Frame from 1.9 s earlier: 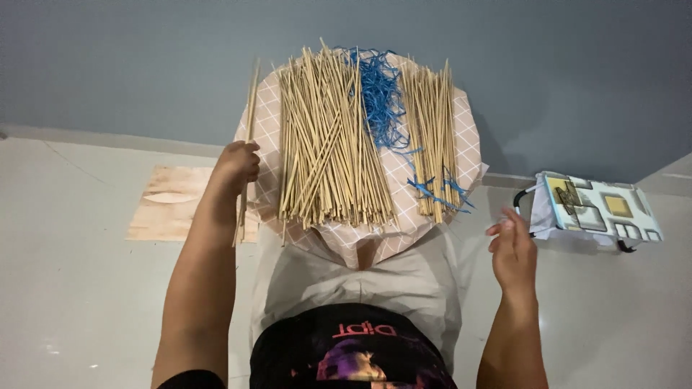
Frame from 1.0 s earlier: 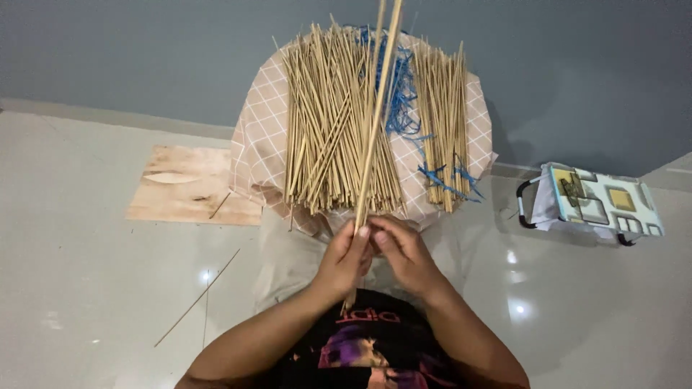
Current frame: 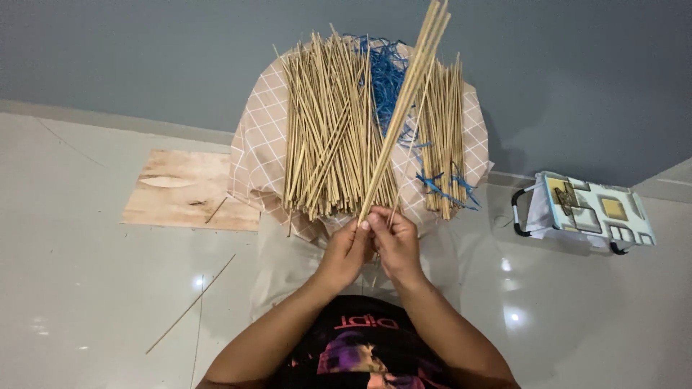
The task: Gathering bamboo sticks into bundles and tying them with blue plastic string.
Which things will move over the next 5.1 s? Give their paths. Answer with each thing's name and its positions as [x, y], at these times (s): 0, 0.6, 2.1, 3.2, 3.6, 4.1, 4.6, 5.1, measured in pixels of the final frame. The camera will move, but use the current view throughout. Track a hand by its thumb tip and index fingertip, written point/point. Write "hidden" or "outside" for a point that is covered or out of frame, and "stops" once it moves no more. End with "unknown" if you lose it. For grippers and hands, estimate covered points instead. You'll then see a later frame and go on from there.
bundle of bamboo sticks: [397, 121] [392, 120] [470, 139] [532, 87] [514, 88] [539, 88] [480, 107] [511, 116]
left hand: [367, 222]/[377, 239] [364, 224]/[373, 245] [367, 223]/[370, 252] [331, 177]/[312, 170] [314, 175]/[310, 177] [288, 167]/[283, 164] [368, 195]/[383, 209] [365, 201]/[376, 211]
right hand: [368, 215]/[369, 207] [382, 209]/[378, 214] [376, 209]/[377, 213] [449, 119]/[434, 138] [441, 127]/[422, 148] [449, 126]/[432, 148] [380, 169]/[375, 177] [402, 164]/[392, 166]

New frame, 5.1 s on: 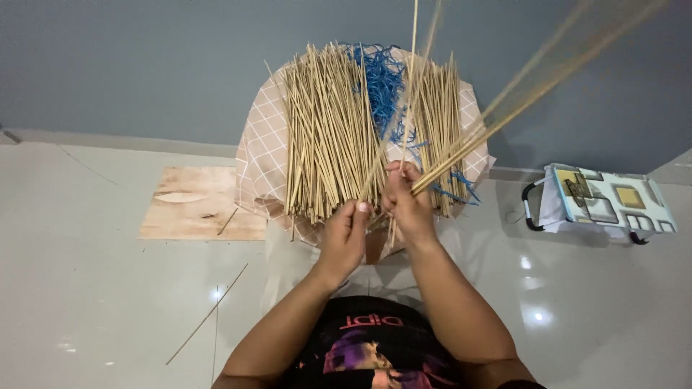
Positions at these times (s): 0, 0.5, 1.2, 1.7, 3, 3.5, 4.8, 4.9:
bundle of bamboo sticks: [503, 113] [520, 98] [479, 98] [433, 115] [450, 95] [451, 88] [503, 93] [465, 101]
left hand: [363, 206]/[375, 216] [304, 180]/[302, 180] [304, 166]/[305, 169] [376, 201]/[384, 193] [285, 156]/[280, 154] [280, 158]/[277, 150] [281, 198]/[275, 207] [285, 208]/[282, 217]
right hand: [398, 167]/[389, 171] [467, 117]/[452, 138] [429, 142]/[416, 162] [395, 153]/[390, 178] [415, 148]/[406, 164] [416, 149]/[409, 160] [453, 122]/[439, 138] [420, 145]/[412, 159]

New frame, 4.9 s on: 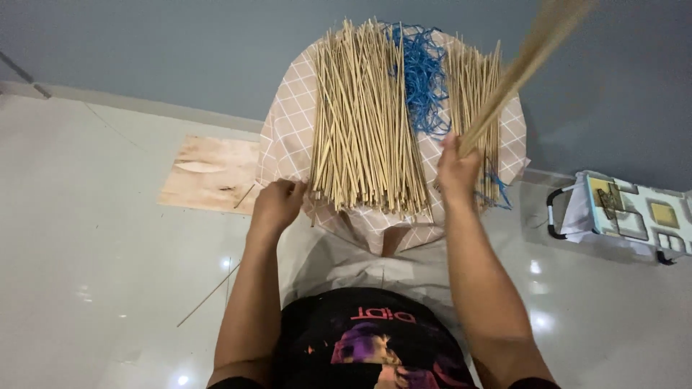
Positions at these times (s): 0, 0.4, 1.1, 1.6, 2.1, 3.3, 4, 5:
bundle of bamboo sticks: [508, 89] [485, 91] [237, 100] [245, 117] [231, 142] [282, 179] [290, 165] [372, 119]
left hand: [303, 186]/[298, 194] [308, 180]/[297, 187] [321, 141]/[339, 156] [318, 148]/[336, 182] [296, 154]/[314, 192] [395, 193]/[382, 181] [354, 139]/[342, 149] [419, 105]/[432, 91]
right hand: [452, 132]/[441, 147] [450, 139]/[439, 156] [365, 208]/[372, 204] [367, 213]/[365, 214] [397, 193]/[397, 163] [402, 197]/[405, 192] [415, 83]/[414, 83] [430, 142]/[422, 133]

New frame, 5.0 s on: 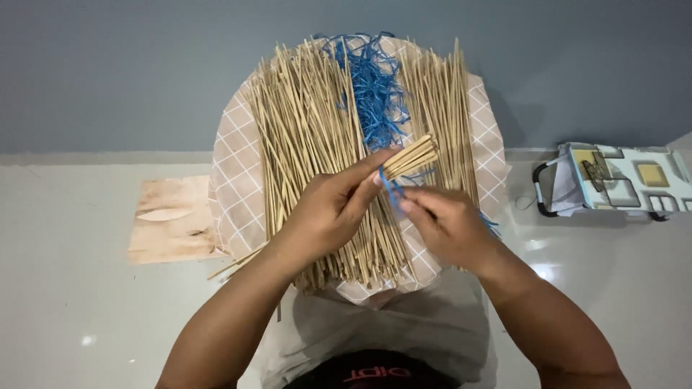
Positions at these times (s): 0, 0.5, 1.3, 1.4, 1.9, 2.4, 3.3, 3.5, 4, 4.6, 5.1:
bundle of bamboo sticks: [324, 207] [340, 244] [338, 261] [322, 257] [257, 248] [326, 164] [334, 170] [336, 174] [335, 182] [338, 179] [340, 178]
blue plastic string: [389, 186] [433, 253] [419, 269] [394, 258] [402, 249] [418, 263] [375, 228] [380, 232] [381, 238] [382, 252] [384, 253]
left hand: [379, 183]/[394, 154] [418, 265]/[429, 245] [411, 273]/[420, 256] [383, 247]/[396, 234] [388, 234]/[395, 226] [406, 256]/[429, 242] [367, 234]/[366, 228] [370, 239]/[370, 234] [375, 243]/[375, 240] [370, 262]/[366, 246] [368, 251]/[373, 248]
right hand: [404, 207]/[393, 195] [448, 214]/[445, 220] [425, 218]/[419, 211] [405, 220]/[403, 217] [402, 260]/[409, 263] [408, 271]/[413, 272] [389, 240]/[391, 232] [390, 235]/[400, 218] [379, 250]/[380, 239] [384, 254]/[378, 243] [382, 246]/[376, 244]

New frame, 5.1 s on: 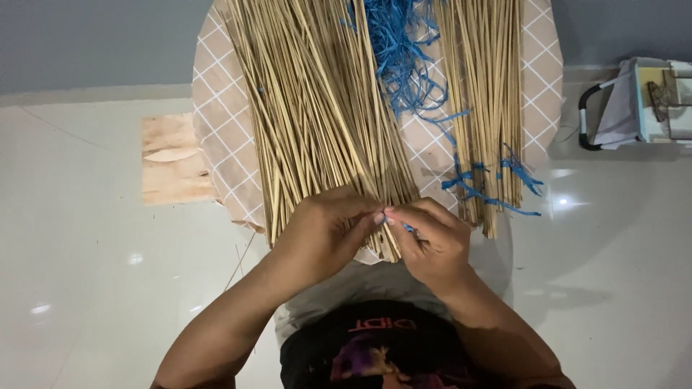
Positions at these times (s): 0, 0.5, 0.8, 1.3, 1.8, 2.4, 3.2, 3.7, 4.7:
bundle of bamboo sticks: [337, 130] [344, 130] [338, 122] [329, 69] [586, 51] [527, 78] [529, 64] stops
blue plastic string: [394, 221] [393, 211] [397, 209] [433, 237] [599, 149] [522, 176] [537, 168] stops
bundle of bamboo sticks: hidden hidden hidden hidden hidden hidden [255, 148] [235, 143] [334, 79]
left hand: [374, 223]/[380, 219] [362, 214]/[364, 213] [357, 179]/[376, 194] [396, 204]/[405, 202] [234, 200]/[238, 182] [269, 158]/[257, 169] [257, 165]/[254, 161] [234, 150]/[247, 161] [330, 167]/[345, 184]
right hand: [391, 211]/[385, 211] [429, 213]/[429, 212] [431, 210]/[431, 208] [409, 242]/[392, 233] [561, 164]/[548, 164] [524, 160]/[541, 144] [592, 164]/[576, 151] [587, 167]/[570, 157] [442, 133]/[413, 136]

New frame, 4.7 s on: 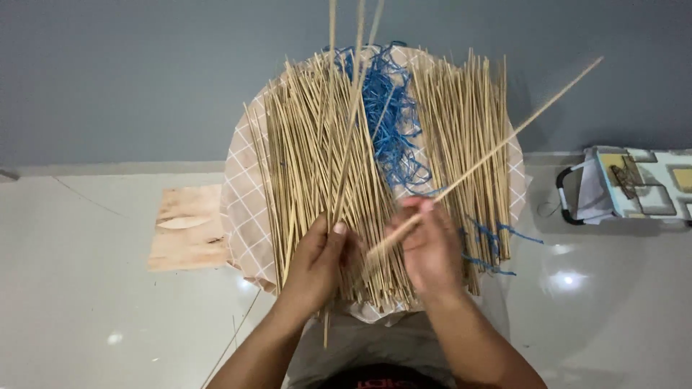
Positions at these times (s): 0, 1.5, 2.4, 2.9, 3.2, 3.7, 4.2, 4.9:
bundle of bamboo sticks: [344, 162] [455, 171] [470, 147] [546, 206] [509, 142] [517, 150] [526, 186] [469, 164]
left hand: [339, 228]/[351, 243] [374, 252]/[384, 250] [391, 258]/[389, 260] [268, 240]/[263, 239] [278, 211]/[272, 216] [277, 206]/[269, 213] [260, 203]/[271, 204] [378, 269]/[375, 264]
right hand: [428, 203]/[406, 205] [408, 222]/[403, 222] [403, 221]/[396, 224] [581, 205]/[602, 208] [459, 160]/[456, 174] [478, 158]/[469, 180] [479, 197]/[462, 195] [386, 242]/[382, 230]

